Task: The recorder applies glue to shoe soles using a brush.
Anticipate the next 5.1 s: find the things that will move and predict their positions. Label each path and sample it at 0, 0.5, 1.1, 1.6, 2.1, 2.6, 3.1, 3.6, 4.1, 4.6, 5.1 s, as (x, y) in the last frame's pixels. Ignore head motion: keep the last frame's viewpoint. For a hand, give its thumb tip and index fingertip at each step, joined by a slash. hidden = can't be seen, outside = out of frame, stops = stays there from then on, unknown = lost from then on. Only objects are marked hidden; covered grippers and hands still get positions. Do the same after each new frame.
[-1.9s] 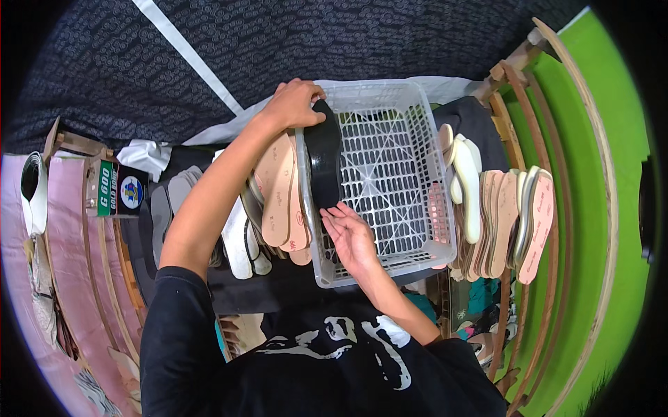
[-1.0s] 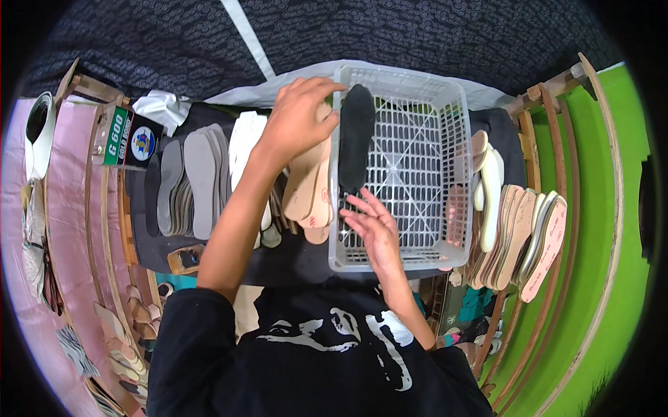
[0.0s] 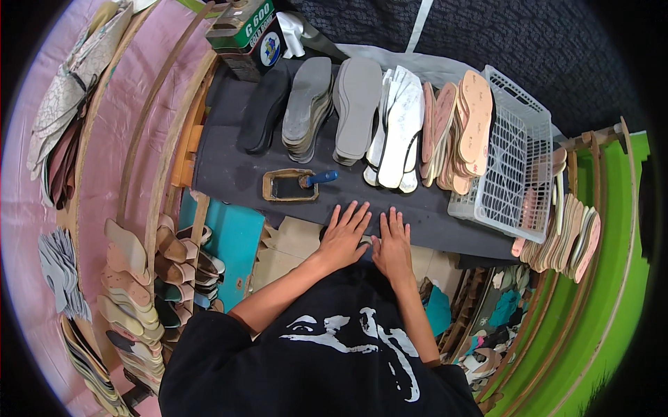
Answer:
black insole: (263, 108) (263, 108) (268, 107) (270, 106) (269, 106) (268, 102) (243, 147) (312, 222) (367, 215) (362, 212) (382, 216)
left hand: (366, 243)/(368, 212) (272, 175)/(267, 159) (256, 146)/(255, 135) (251, 136)/(250, 127) (244, 132)/(244, 124) (234, 125)/(243, 119) (220, 121)/(244, 119) (237, 194)/(247, 205) (304, 210)/(317, 210) (291, 214)/(303, 205) (292, 199)/(281, 163)
right hand: (374, 238)/(384, 213) (307, 213)/(301, 194) (260, 162)/(275, 138) (265, 161)/(278, 141) (258, 158)/(276, 138) (259, 137)/(272, 128) (258, 170)/(266, 155) (379, 232)/(384, 225) (415, 225)/(414, 214) (406, 218)/(408, 209) (319, 178)/(324, 173)

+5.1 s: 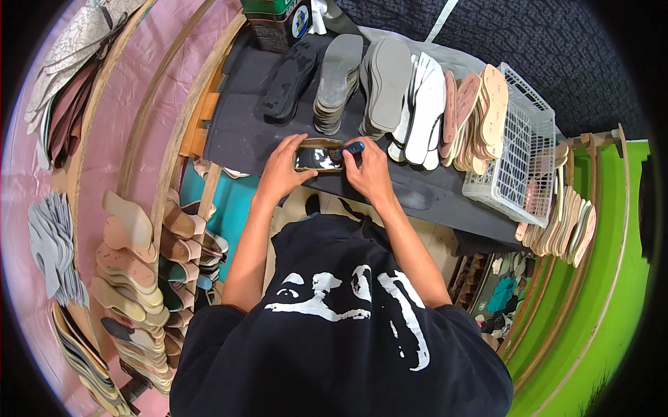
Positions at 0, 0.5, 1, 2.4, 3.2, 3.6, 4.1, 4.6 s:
black insole: (397, 191) (397, 191) (397, 191) (410, 191) (402, 195) stops
blue-handled glue brush: (348, 150) (341, 149) (376, 167) (396, 190) (459, 204) (427, 199) (459, 196) (464, 200)
left hand: (313, 173)/(304, 135) (316, 175)/(305, 135) (305, 168)/(289, 139) (366, 197)/(371, 175) (363, 191)/(367, 183) (363, 199)/(365, 188) (365, 205)/(365, 194) (365, 204)/(364, 194)
right hand: (345, 151)/(350, 146) (341, 154)/(345, 148) (367, 169)/(370, 163) (384, 190)/(391, 185) (457, 196)/(460, 197) (418, 196)/(425, 192) (446, 192)/(451, 191) (447, 194)/(451, 194)

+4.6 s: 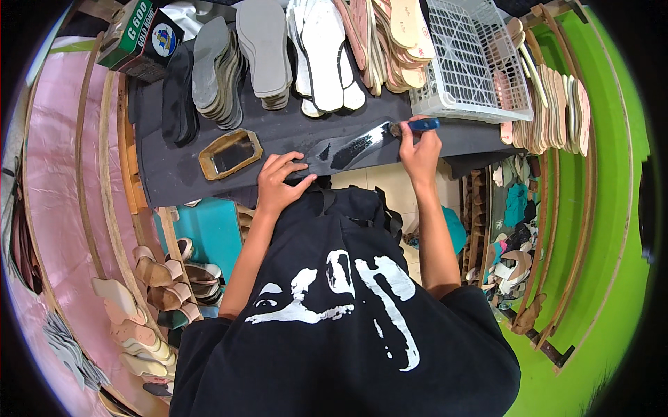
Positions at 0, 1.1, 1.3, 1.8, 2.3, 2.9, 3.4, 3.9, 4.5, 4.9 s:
blue-handled glue brush: (414, 126) (407, 135) (393, 151) (406, 143) (418, 138) (418, 131) (421, 131) (417, 138) (420, 129) (401, 111)
left hand: (312, 177)/(305, 167) (315, 178)/(303, 143) (315, 176)/(305, 147) (313, 172)/(302, 151) (313, 172)/(303, 152) (313, 172)/(302, 153) (313, 172)/(305, 150) stops
right hand: (395, 127)/(400, 125) (389, 136)/(395, 134) (384, 144)/(390, 144) (398, 138)/(404, 138) (407, 133)/(413, 132) (408, 128)/(414, 127) (409, 129)/(413, 128) (407, 134)/(411, 134) (405, 124)/(412, 124) (390, 110)/(397, 109)

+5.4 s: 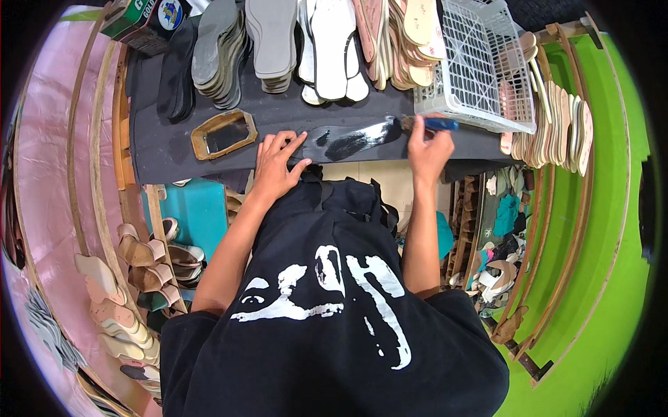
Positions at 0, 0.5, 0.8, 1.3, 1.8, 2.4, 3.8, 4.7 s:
blue-handled glue brush: (430, 123) (402, 122) (428, 117) (396, 121) (355, 124) (373, 135) (328, 149) (311, 155)
left hand: (309, 163)/(305, 135) (309, 163)/(306, 134) (310, 163)/(309, 135) (313, 164)/(315, 141) (312, 161)/(303, 147) (308, 159)/(305, 139) (293, 153)/(291, 149) (293, 154)/(293, 148)
right hand: (418, 116)/(425, 116) (391, 117)/(398, 117) (411, 115)/(416, 115) (382, 120)/(387, 118) (342, 124)/(350, 120) (370, 134)/(372, 125) (318, 154)/(323, 149) (305, 161)/(305, 154)

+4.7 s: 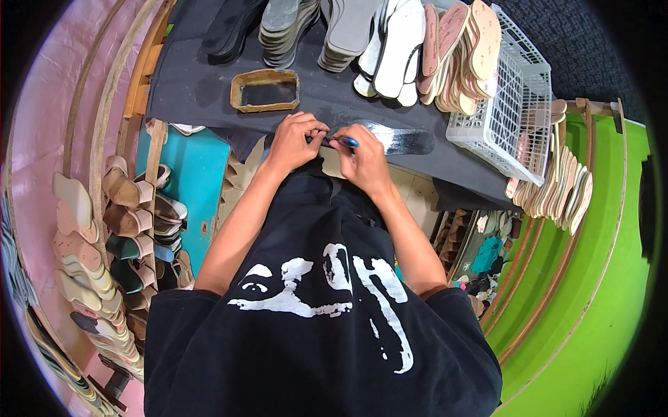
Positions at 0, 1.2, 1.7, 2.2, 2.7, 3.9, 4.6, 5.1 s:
black insole: (380, 138) (388, 139) (393, 141) (391, 140) (393, 141) (394, 141) (396, 140) (404, 141)
blue-handled glue brush: (345, 141) (347, 122) (349, 128) (350, 128) (349, 119) (350, 129) (358, 127) (372, 113)
left hand: (322, 135)/(324, 130) (306, 138)/(319, 116) (310, 141)/(321, 119) (313, 144)/(319, 126) (316, 144)/(322, 135) (326, 140)/(322, 138) stops
right hand: (336, 145)/(341, 138) (336, 129)/(344, 124) (338, 134)/(345, 127) (336, 132)/(344, 126) (339, 124)/(347, 120) (341, 131)/(347, 126) (348, 126)/(353, 123) (356, 111)/(364, 113)

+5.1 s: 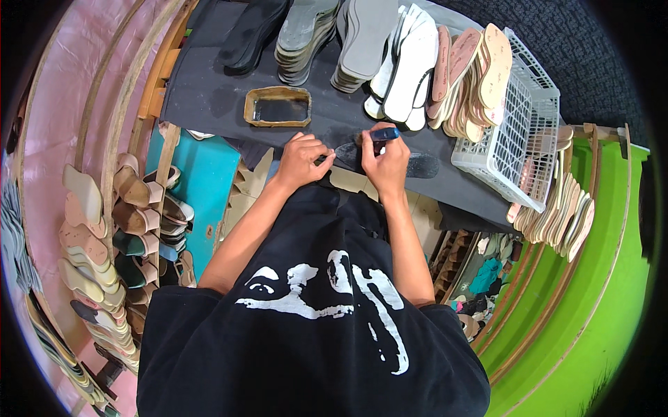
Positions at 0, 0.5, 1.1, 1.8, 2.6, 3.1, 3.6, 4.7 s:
black insole: (409, 163) (394, 160) (394, 161) (378, 158) (382, 156) (384, 157) (385, 158) (388, 161)
blue-handled glue brush: (379, 136) (369, 154) (365, 154) (384, 155) (396, 166) (398, 184) (379, 176) (453, 170)
left hand: (332, 156)/(328, 155) (330, 157)/(327, 154) (326, 156)/(335, 143) (326, 155)/(334, 147) stops
right hand: (364, 132)/(371, 134) (358, 149)/(366, 148) (357, 149)/(364, 151) (368, 151)/(374, 153) (390, 162)/(396, 164) (393, 176)/(397, 174) (375, 167)/(382, 166) (440, 161)/(444, 162)

